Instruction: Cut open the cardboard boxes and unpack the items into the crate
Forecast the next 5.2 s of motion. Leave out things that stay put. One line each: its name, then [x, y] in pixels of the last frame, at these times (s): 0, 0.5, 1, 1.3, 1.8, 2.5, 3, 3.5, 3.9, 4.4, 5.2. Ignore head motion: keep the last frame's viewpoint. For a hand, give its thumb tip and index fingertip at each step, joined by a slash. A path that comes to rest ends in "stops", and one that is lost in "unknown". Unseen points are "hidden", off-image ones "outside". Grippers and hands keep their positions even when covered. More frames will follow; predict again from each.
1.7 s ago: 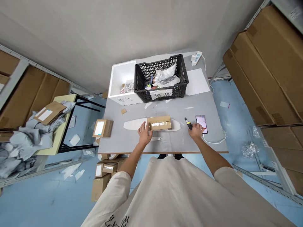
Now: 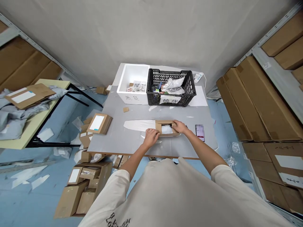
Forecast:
small cardboard box: [167, 129] [167, 131] [165, 130] [166, 130] [167, 131] [167, 130] [165, 130] [167, 129] [166, 128] [167, 128] [153, 121]
light gray plastic mailer bag: [167, 129] [167, 129] [167, 129] [167, 129] [167, 129] [161, 130] [166, 125] [193, 117] [186, 127] [189, 129] [189, 129]
left hand: [158, 134]/[160, 134] [159, 139]/[164, 133] [156, 139]/[154, 127] [159, 139]/[160, 122] [159, 139]/[160, 122] [159, 139]/[160, 122] [157, 139]/[157, 122] [160, 139]/[160, 122] [160, 139]/[161, 123] [157, 128]/[153, 119] [147, 133]/[143, 118]
right hand: [173, 126]/[172, 121] [172, 129]/[172, 122] [172, 128]/[173, 121] [174, 127]/[172, 121] [182, 129]/[184, 124] [166, 133]/[165, 130] [171, 124]/[170, 124] [198, 118]/[198, 118] [189, 133]/[186, 129] [179, 129]/[179, 126] [160, 124]/[159, 120]

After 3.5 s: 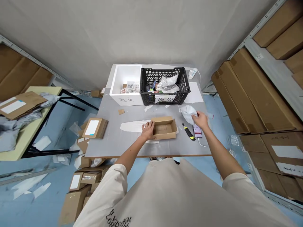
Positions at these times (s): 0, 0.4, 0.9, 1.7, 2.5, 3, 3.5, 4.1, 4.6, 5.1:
small cardboard box: [164, 128] [163, 127] [164, 127] [149, 121] [129, 117] stops
light gray plastic mailer bag: [188, 114] [183, 124] [186, 126] [186, 126] [186, 126] [182, 128] [182, 128] [169, 128] [167, 127] [164, 125]
left hand: [156, 139]/[156, 122] [157, 139]/[157, 123] [153, 128]/[148, 119] [142, 134]/[138, 119] [127, 126]/[126, 115] [166, 129]/[169, 121] [180, 129]/[178, 123] [170, 128]/[168, 123] [158, 127]/[161, 124] [152, 131]/[156, 129]
right hand: [193, 115]/[193, 114] [185, 131]/[183, 127] [175, 127]/[175, 124] [155, 124]/[155, 120] [147, 119]/[146, 117] [184, 125]/[182, 122] [186, 126]/[189, 121] [174, 129]/[172, 124] [176, 123]/[177, 124] [173, 129]/[172, 129]

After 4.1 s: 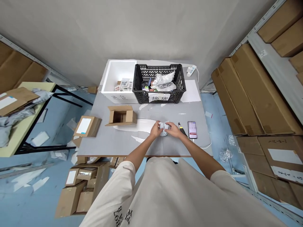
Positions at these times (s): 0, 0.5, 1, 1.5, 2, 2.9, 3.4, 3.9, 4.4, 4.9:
light gray plastic mailer bag: [163, 128] [162, 127] [158, 125] [157, 130] [158, 133] [160, 133] [159, 132] [159, 131] [161, 132] [161, 138]
left hand: [162, 129]/[161, 124] [150, 127]/[153, 125] [144, 132]/[148, 130] [147, 133]/[146, 131] [145, 130]/[147, 127] [154, 126]/[155, 127] [155, 124]/[155, 127] [153, 125]/[153, 126] [153, 125]/[156, 121] [157, 130]/[159, 129]
right hand: [166, 130]/[165, 124] [169, 124]/[170, 125] [165, 130]/[165, 130] [161, 129]/[160, 127] [160, 128]/[161, 124] [160, 129]/[160, 125] [158, 126]/[159, 127] [162, 125]/[163, 126] [164, 127]/[163, 127] [163, 130]/[158, 125]

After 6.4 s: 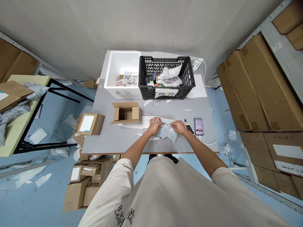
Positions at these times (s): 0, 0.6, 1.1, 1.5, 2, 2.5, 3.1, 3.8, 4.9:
light gray plastic mailer bag: [166, 131] [170, 132] [167, 131] [167, 130] [165, 131] [166, 131] [166, 129] [166, 125] [169, 126]
left hand: [162, 125]/[163, 126] [167, 127]/[170, 124] [167, 126]/[167, 127] [166, 126]/[167, 126] [170, 133]/[169, 133] [165, 128]/[165, 127] [163, 126]/[163, 127] [155, 123]/[156, 124] [163, 126]/[163, 127]
right hand: [172, 126]/[170, 126] [172, 125]/[169, 125] [171, 125]/[167, 125] [170, 125]/[168, 126] [170, 127]/[166, 124] [171, 128]/[168, 126] [176, 128]/[171, 124] [178, 124]/[176, 123] [181, 125]/[179, 125]

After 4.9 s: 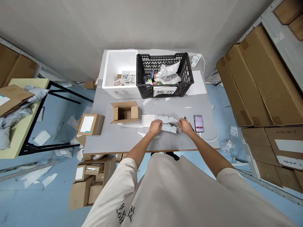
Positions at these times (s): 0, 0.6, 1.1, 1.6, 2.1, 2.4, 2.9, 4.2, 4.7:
light gray plastic mailer bag: [168, 124] [168, 127] [167, 124] [164, 126] [164, 126] [163, 123] [161, 122] [163, 123] [163, 123]
left hand: [161, 124]/[162, 125] [173, 129]/[172, 126] [159, 121]/[159, 122] [157, 122]/[158, 122] [160, 122]/[160, 123] [155, 120]/[156, 120] [155, 119]/[155, 121] [154, 120]/[156, 120] [148, 122]/[150, 122]
right hand: [179, 123]/[178, 123] [175, 128]/[175, 126] [182, 121]/[182, 122] [172, 125]/[171, 122] [169, 120]/[168, 120] [171, 118]/[170, 118] [168, 122]/[166, 122] [169, 119]/[167, 119] [190, 108]/[189, 109]

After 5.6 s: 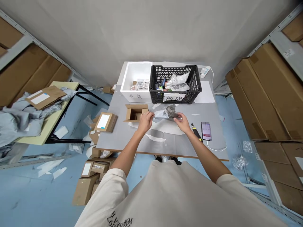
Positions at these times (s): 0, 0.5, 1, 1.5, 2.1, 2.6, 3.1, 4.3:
light gray plastic mailer bag: [165, 113] [144, 107] [139, 114] stops
cream-colored item in a clear bag: [185, 120] [182, 125] [182, 125] [182, 125] [181, 126] [179, 126] hidden [170, 116]
left hand: [153, 116]/[155, 116] [130, 113]/[132, 112] [133, 115]/[135, 115] [136, 112]/[138, 110] [175, 127]/[178, 124] [183, 121]/[179, 121] unknown
right hand: [175, 118]/[177, 114] [149, 115]/[150, 111] [138, 117]/[137, 114] [147, 118]/[144, 117] [190, 126]/[189, 123] [185, 127]/[184, 122] [188, 122]/[188, 113] [176, 125]/[172, 121]

